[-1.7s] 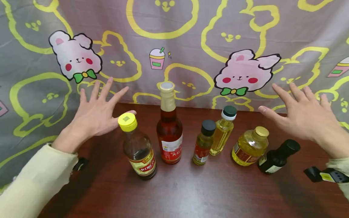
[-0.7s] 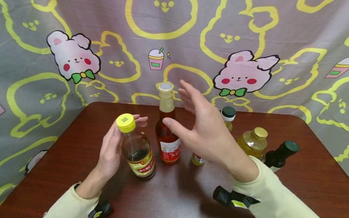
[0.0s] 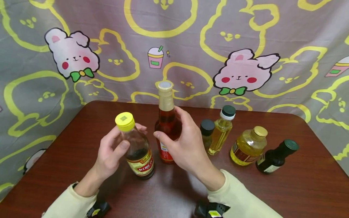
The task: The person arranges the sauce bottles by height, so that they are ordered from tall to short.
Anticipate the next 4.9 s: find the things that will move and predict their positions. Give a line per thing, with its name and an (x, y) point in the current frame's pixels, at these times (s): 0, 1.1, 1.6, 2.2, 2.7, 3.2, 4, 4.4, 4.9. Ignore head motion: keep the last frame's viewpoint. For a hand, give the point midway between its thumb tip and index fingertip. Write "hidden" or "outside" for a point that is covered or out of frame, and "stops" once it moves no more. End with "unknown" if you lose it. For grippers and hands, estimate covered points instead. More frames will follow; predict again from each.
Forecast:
tall red vinegar bottle with gold neck: (167, 128) (167, 128) (166, 127) (164, 122) (160, 109) (157, 102) (157, 96) (158, 96) (155, 95)
left hand: (135, 133) (137, 139) (136, 142) stops
right hand: (162, 121) (164, 129) (161, 130) (160, 124) (156, 109) (153, 101) (154, 95) (154, 95) (152, 93)

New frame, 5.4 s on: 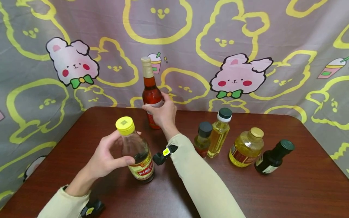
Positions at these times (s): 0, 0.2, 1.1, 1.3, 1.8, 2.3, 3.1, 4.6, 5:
dark sauce bottle with yellow cap: (136, 152) (136, 152) (137, 152) (136, 152) (137, 152) (137, 152) (136, 152) (138, 149) (146, 136)
left hand: (136, 146) (137, 145) (136, 146) (136, 146) (136, 146) (136, 147) (135, 148) (139, 149) (146, 137)
right hand: (151, 98) (151, 97) (153, 83) (153, 81) (165, 74) (197, 80) (222, 119) (219, 129) (219, 129)

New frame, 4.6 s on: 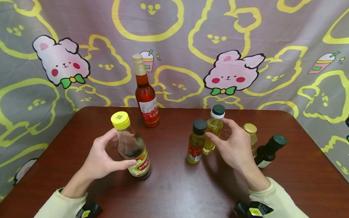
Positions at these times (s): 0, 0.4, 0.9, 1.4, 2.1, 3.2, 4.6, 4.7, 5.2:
dark sauce bottle with yellow cap: (132, 148) (139, 135) (153, 119) (161, 109) (168, 101) stops
slim oil bottle with green and white cap: (213, 130) (214, 129) (214, 129) (215, 129) (215, 128) (214, 130) (215, 137) stops
left hand: (132, 148) (139, 136) (153, 119) (161, 107) (168, 97) (169, 93) (168, 100) stops

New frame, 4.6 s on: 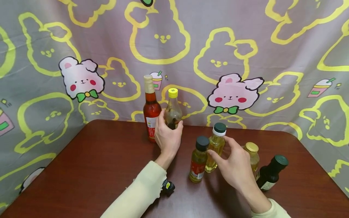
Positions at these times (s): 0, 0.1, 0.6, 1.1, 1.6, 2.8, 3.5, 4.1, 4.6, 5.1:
slim oil bottle with green and white cap: (215, 148) (215, 148) (215, 147) (215, 146) (215, 145) (215, 145) (214, 145) (213, 134) (202, 124) (196, 122)
left hand: (173, 114) (173, 115) (172, 114) (170, 108) (186, 124) (201, 156) stops
right hand: (215, 144) (215, 144) (215, 143) (215, 143) (215, 143) (215, 142) (214, 142) (212, 130) (202, 120) (195, 118)

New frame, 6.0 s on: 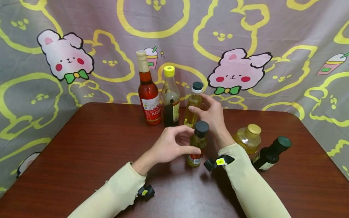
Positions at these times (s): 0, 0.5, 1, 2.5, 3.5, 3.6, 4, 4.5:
right hand: (193, 101) (194, 102) (194, 102) (198, 102) (241, 93) (251, 95) (278, 108) (280, 133)

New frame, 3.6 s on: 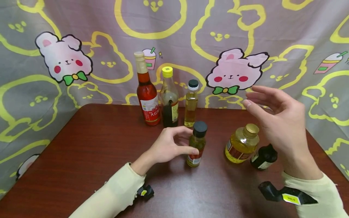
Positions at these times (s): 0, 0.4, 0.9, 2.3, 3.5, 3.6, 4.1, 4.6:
small bottle with black cap and red label: (196, 145) (196, 145) (197, 144) (197, 145) (202, 125) (203, 122) (207, 115) (210, 111)
left hand: (197, 143) (196, 143) (197, 143) (197, 145) (205, 120) (206, 117) (210, 111) (213, 106)
right hand: (248, 94) (275, 107) (278, 132) (271, 149) stops

